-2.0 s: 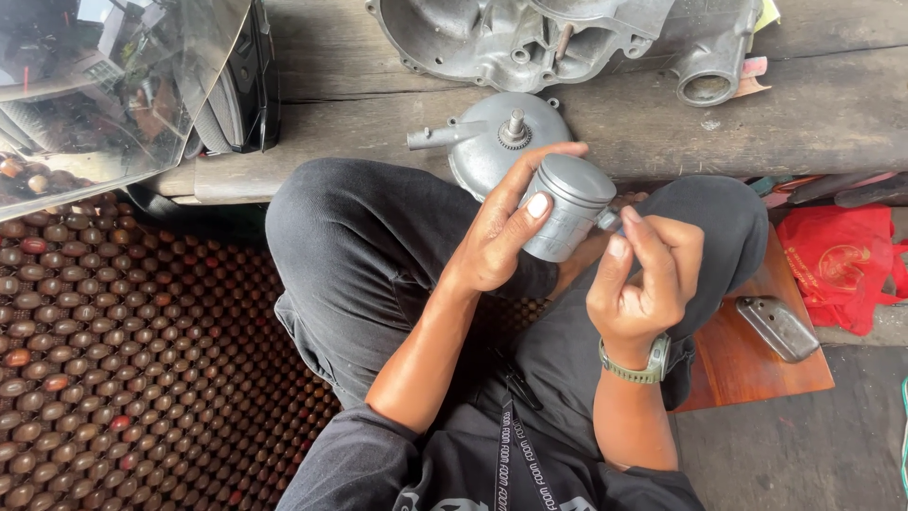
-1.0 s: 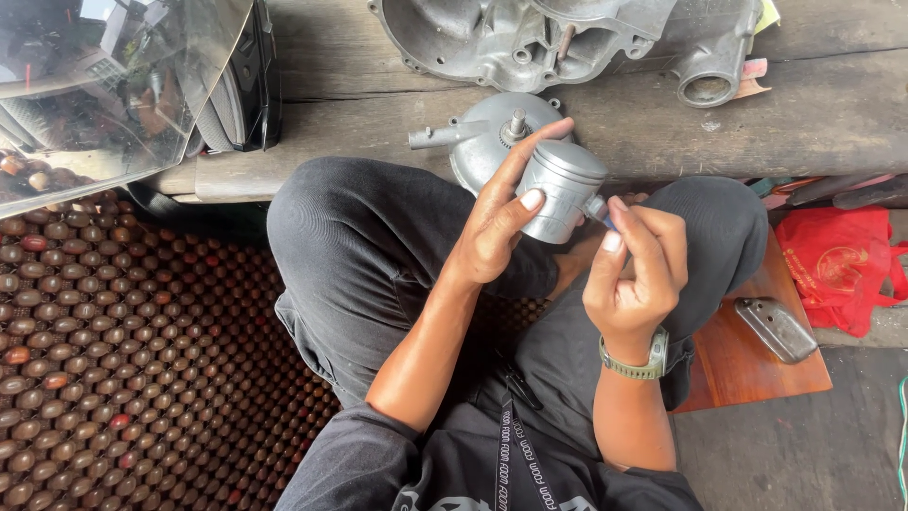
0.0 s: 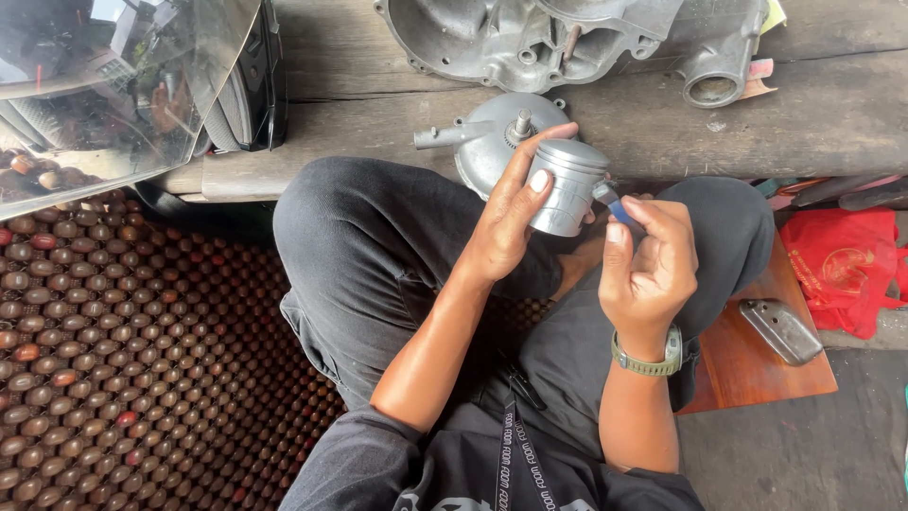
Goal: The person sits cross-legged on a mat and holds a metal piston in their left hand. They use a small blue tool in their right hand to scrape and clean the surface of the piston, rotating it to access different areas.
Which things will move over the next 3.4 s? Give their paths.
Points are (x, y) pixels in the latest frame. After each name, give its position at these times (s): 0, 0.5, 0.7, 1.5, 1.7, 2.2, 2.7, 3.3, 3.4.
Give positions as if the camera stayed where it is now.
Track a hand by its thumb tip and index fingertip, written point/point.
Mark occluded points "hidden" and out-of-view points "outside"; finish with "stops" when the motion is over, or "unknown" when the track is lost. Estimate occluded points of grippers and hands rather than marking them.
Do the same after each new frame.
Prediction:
small blue scraper blade: (621, 213) (603, 227) (623, 208) (610, 214) (619, 210) (613, 215) (627, 205) stops
right hand: (620, 217)/(626, 194) (609, 226)/(607, 210) (622, 217)/(622, 204) (612, 219)/(608, 206) (620, 212)/(615, 201) (607, 217)/(601, 208) (621, 213)/(613, 200) stops

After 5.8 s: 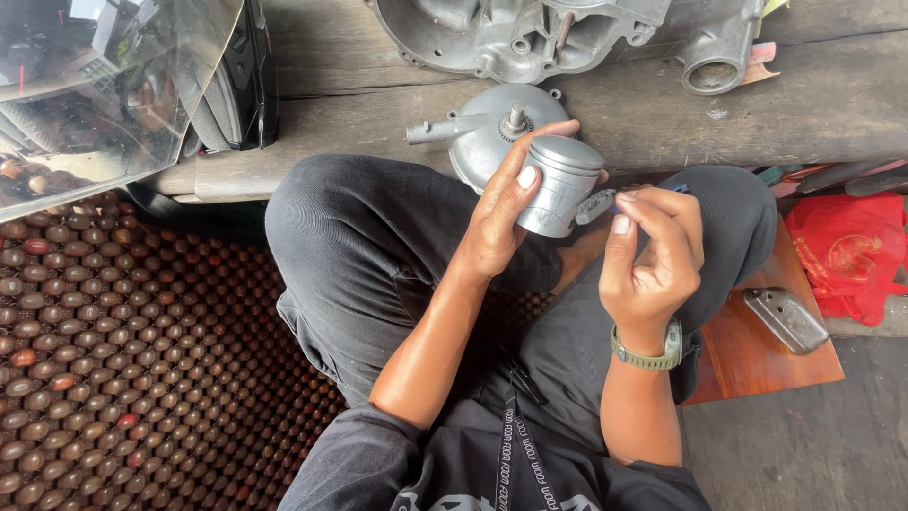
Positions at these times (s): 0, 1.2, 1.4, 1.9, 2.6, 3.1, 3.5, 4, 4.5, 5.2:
small blue scraper blade: (630, 202) (618, 209) (628, 203) (623, 206) (628, 202) (608, 216) (613, 215) (625, 209) (631, 205) (639, 203)
right hand: (623, 210)/(613, 195) (611, 215)/(599, 198) (622, 208)/(610, 192) (615, 210)/(602, 194) (621, 208)/(607, 190) (604, 219)/(588, 205) (608, 217)/(592, 201) (621, 210)/(606, 189) (621, 209)/(607, 187) (629, 208)/(612, 184)

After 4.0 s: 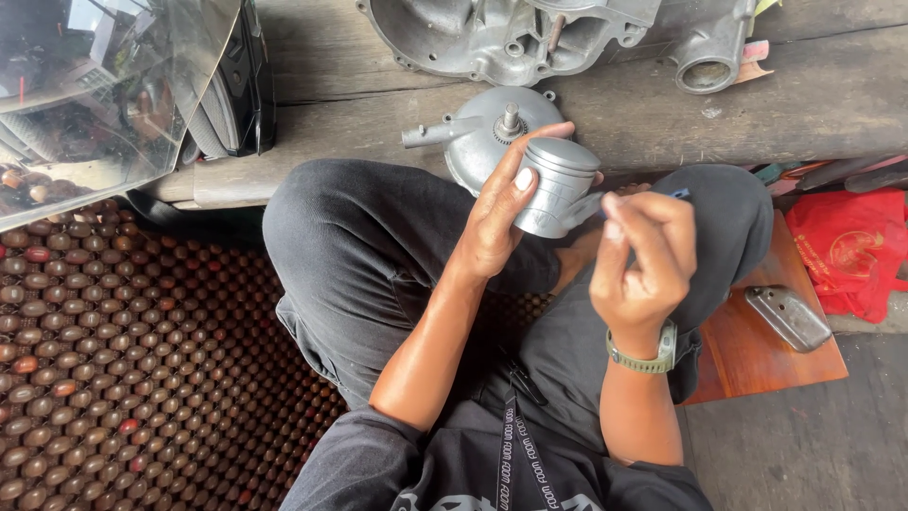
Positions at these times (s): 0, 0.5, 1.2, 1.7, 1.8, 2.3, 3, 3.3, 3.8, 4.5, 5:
right hand: (618, 209)/(602, 189) (618, 209)/(603, 187) (625, 208)/(608, 184) (615, 213)/(598, 192) (600, 219)/(581, 202) (618, 212)/(601, 191) (601, 219)/(584, 201) (607, 218)/(590, 199) (606, 218)/(590, 201) (601, 220)/(584, 202) (615, 214)/(598, 195)

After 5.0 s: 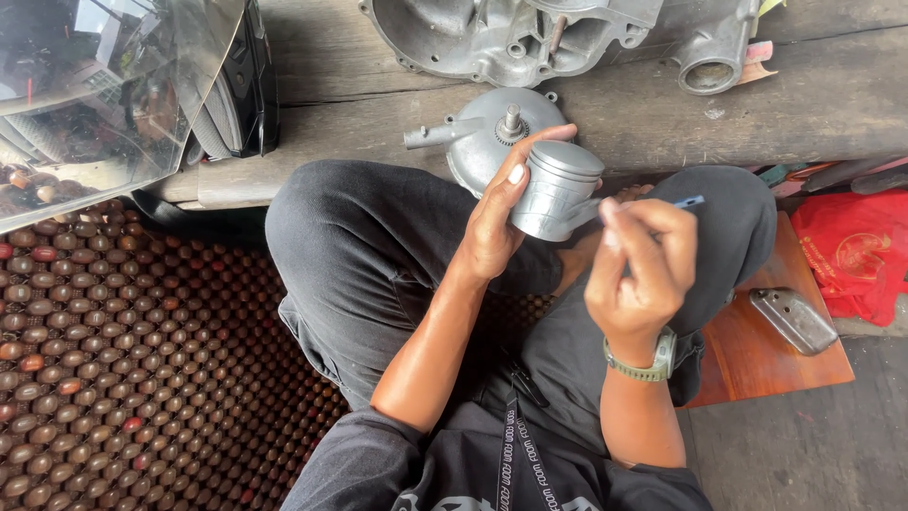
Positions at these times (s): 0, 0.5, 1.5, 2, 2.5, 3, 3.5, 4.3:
small blue scraper blade: (629, 214) (639, 204) (623, 220) (648, 212) (641, 210) (619, 221) stops
left hand: (523, 171)/(570, 122) (529, 176)/(565, 123) (534, 183)/(560, 117) (545, 199)/(573, 130) (535, 191)/(558, 119) (537, 192)/(561, 122) stops
right hand: (617, 216)/(601, 197) (627, 212)/(612, 185) (613, 221)/(598, 202) (634, 217)/(621, 194) (627, 218)/(614, 194) (603, 224)/(587, 207) (613, 221)/(597, 201) (609, 223)/(593, 203)

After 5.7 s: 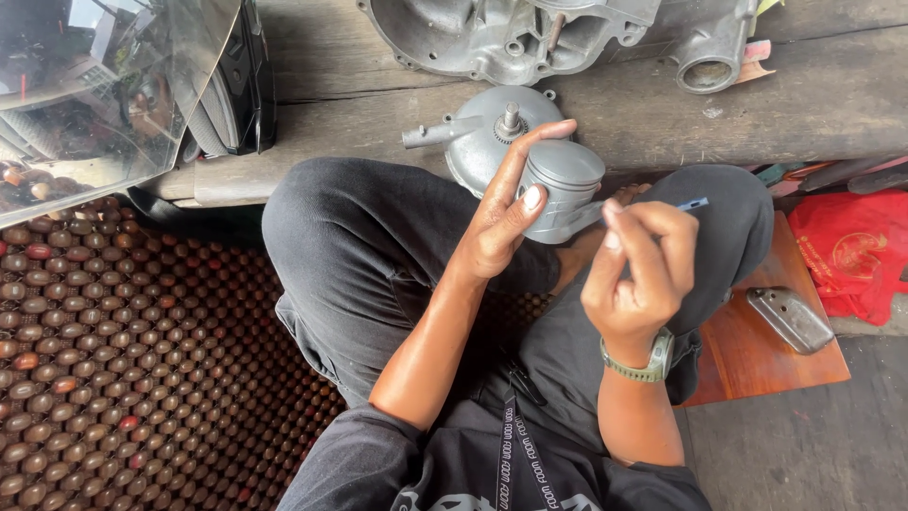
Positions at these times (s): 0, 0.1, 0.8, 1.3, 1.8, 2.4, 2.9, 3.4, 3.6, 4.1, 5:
small blue scraper blade: (631, 217) (615, 223) (640, 214) (624, 223) (620, 223) (641, 218) (621, 227) (645, 217) (626, 223) (631, 221) (649, 215)
right hand: (616, 219)/(599, 196) (598, 226)/(578, 207) (622, 220)/(606, 196) (609, 227)/(588, 205) (608, 228)/(587, 209) (623, 224)/(604, 199) (607, 230)/(586, 208) (630, 221)/(608, 196) (614, 227)/(588, 204) (620, 228)/(602, 204) (632, 224)/(617, 196)

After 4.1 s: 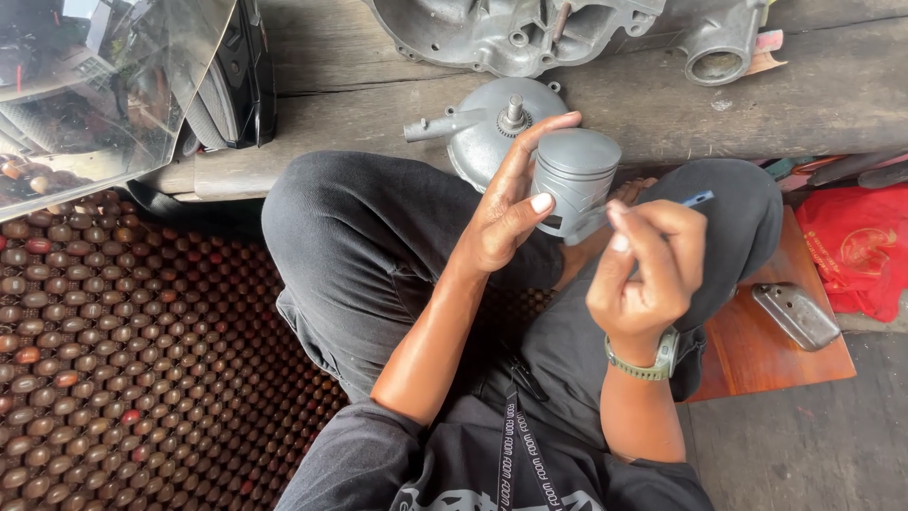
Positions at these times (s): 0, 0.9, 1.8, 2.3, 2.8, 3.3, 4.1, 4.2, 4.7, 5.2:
small blue scraper blade: (638, 216) (657, 209) (635, 219) (634, 218) (655, 209) (650, 210) (651, 211) (631, 219) (635, 217) (655, 209)

